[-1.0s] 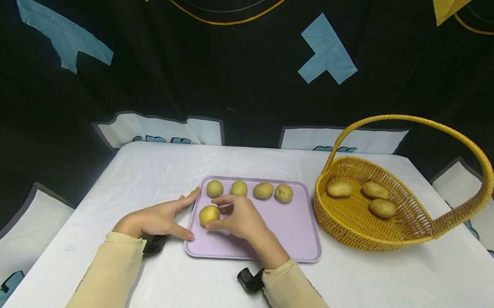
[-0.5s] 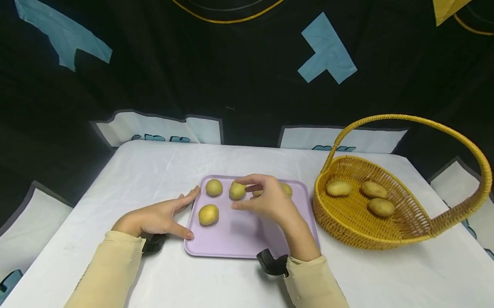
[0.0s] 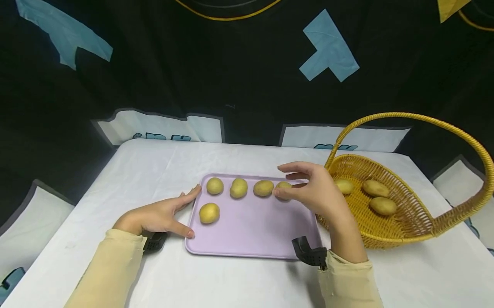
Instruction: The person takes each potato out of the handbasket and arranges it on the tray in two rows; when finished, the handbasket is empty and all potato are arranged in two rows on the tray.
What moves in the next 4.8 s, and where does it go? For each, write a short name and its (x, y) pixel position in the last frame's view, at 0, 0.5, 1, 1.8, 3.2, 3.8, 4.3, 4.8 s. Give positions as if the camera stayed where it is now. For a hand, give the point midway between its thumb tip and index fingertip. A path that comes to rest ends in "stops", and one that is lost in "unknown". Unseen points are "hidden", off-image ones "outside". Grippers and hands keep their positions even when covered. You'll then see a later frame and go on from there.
long yellow potato: (342, 187) (342, 187) (342, 187) (336, 188) (341, 171) (276, 197) (250, 216) (242, 216)
right hand: (270, 182) (311, 192) (334, 187) (328, 191) (329, 171) (268, 199) (243, 218) (239, 218)

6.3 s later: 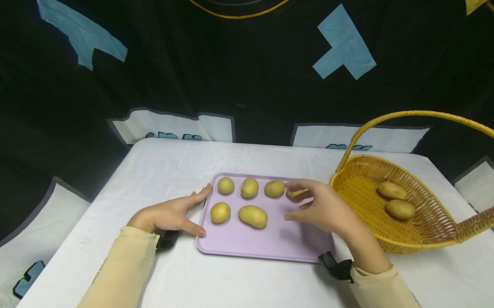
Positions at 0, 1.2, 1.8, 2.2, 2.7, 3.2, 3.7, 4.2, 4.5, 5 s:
plump oval potato: (401, 209) (401, 209) (401, 209) (397, 209) (394, 212) (390, 199) (380, 187) (344, 191) (312, 205) (287, 223)
right hand: (279, 202) (345, 182) (385, 203) (388, 208) (384, 213) (377, 200) (364, 187) (330, 191) (300, 207) (274, 223)

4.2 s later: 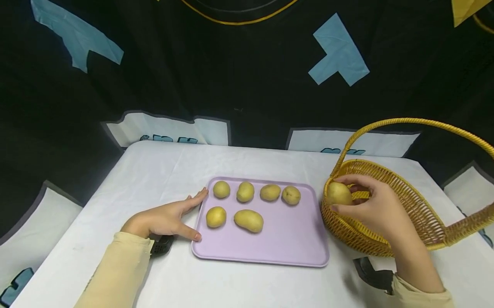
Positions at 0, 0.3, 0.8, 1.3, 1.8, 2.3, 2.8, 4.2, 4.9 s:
plump oval potato: (339, 195) (307, 209) (282, 226) (280, 223) (277, 222) stops
right hand: (325, 195) (295, 211) (270, 227) (268, 223) (270, 222) (270, 224) (276, 219) (334, 193) (369, 196)

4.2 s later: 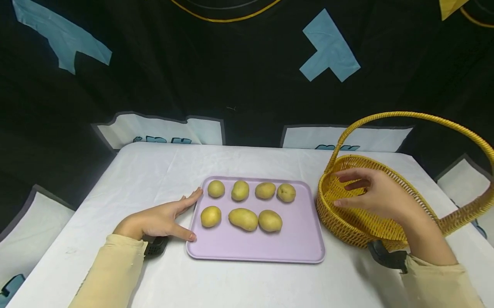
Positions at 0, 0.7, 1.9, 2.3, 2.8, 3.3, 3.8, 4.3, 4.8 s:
brownish oblong potato: hidden (377, 189) (362, 190) (363, 191) (371, 181) (363, 186) (320, 197) (297, 221) (294, 221)
right hand: (328, 190) (364, 192) (349, 189) (348, 191) (354, 182) (347, 185) (306, 198) (286, 219) (283, 220)

